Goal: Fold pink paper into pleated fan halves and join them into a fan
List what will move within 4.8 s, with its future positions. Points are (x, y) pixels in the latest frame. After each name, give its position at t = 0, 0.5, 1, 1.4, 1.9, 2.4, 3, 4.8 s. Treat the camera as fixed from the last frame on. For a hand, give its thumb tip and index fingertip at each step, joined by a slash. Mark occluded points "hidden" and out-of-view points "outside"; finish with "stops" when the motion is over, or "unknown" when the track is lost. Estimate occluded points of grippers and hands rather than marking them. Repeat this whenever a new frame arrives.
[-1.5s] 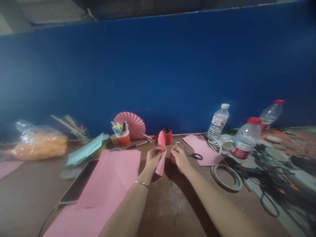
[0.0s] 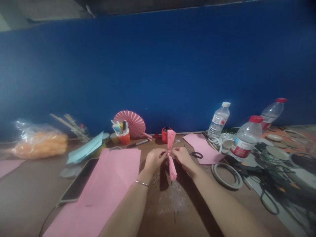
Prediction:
pleated pink paper with black dots: (169, 153) (169, 153) (170, 152) (169, 153) (166, 152) (168, 157) (173, 180) (168, 150)
left hand: (166, 154)/(168, 154) (166, 154)/(168, 154) (161, 152)/(163, 149) (168, 152)/(168, 153) (166, 151)/(167, 153) (169, 156)/(169, 158) (173, 180)/(173, 180) (165, 150)/(166, 153)

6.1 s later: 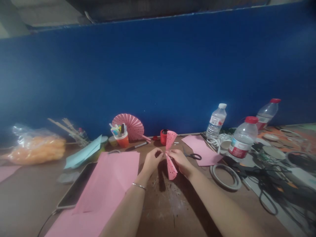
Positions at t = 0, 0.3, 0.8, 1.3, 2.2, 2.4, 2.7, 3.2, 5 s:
right hand: (167, 152)/(167, 156) (168, 152)/(169, 157) (168, 153)/(168, 158) (168, 152)/(167, 157) (168, 153)/(167, 158) (168, 154)/(167, 158) (169, 153)/(168, 157) (169, 155)/(168, 159) (181, 159)/(178, 159)

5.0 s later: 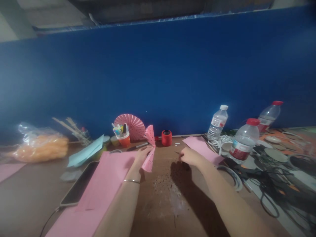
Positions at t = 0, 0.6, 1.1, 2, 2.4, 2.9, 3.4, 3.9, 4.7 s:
right hand: (182, 160)/(180, 160) (168, 149)/(168, 153) (168, 150)/(168, 152) (166, 151)/(166, 153) (166, 151)/(167, 154) (166, 152)/(168, 155) stops

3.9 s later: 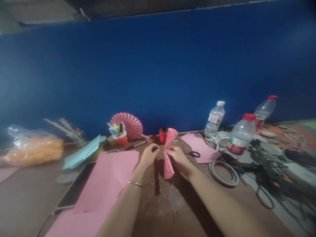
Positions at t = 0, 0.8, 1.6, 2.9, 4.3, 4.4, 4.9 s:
pleated pink paper with black dots: (165, 151) (165, 152) (163, 151) (167, 167) (157, 149) (160, 150) (165, 152)
left hand: (159, 150)/(159, 150) (162, 151)/(163, 153) (161, 150)/(163, 151) (169, 164)/(168, 168) (154, 148)/(155, 151) (157, 149)/(158, 150) (162, 150)/(163, 153)

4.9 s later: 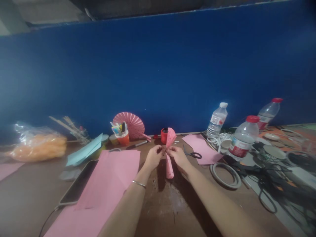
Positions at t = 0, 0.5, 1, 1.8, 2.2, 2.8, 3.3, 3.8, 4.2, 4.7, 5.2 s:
left hand: (164, 150)/(164, 153) (157, 148)/(161, 149) (166, 156)/(168, 159) (163, 153)/(165, 157) (162, 154)/(164, 157) (161, 153)/(162, 155) (160, 152)/(162, 155) (161, 151)/(162, 155) (162, 151)/(163, 156) (163, 152)/(164, 155) (164, 152)/(165, 152)
right hand: (167, 150)/(168, 154) (168, 151)/(169, 153) (166, 153)/(168, 156) (165, 153)/(166, 158) (164, 154)/(166, 160) (165, 154)/(164, 154) (164, 155)/(165, 160) (167, 154)/(167, 158) (166, 153)/(166, 156) stops

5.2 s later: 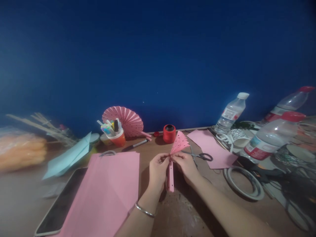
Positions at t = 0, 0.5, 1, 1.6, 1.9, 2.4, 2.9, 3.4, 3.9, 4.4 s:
pleated pink paper with black dots: (171, 157) (171, 157) (171, 157) (171, 157) (170, 157) (170, 157) (167, 158) (167, 157) (167, 158) (180, 177)
left hand: (170, 158)/(170, 156) (170, 158)/(169, 157) (169, 158)/(170, 157) (169, 157)/(169, 157) (169, 157)/(169, 156) (169, 158)/(169, 159) (168, 158)/(168, 160) (166, 158)/(166, 159) (167, 156)/(167, 158) (178, 175)/(180, 178)
right hand: (172, 157)/(172, 160) (172, 157)/(173, 161) (172, 157)/(172, 161) (172, 156)/(172, 160) (172, 156)/(172, 160) (171, 157)/(172, 162) (171, 158)/(170, 160) (172, 159)/(171, 162) (173, 157)/(173, 161) (179, 153)/(179, 155)

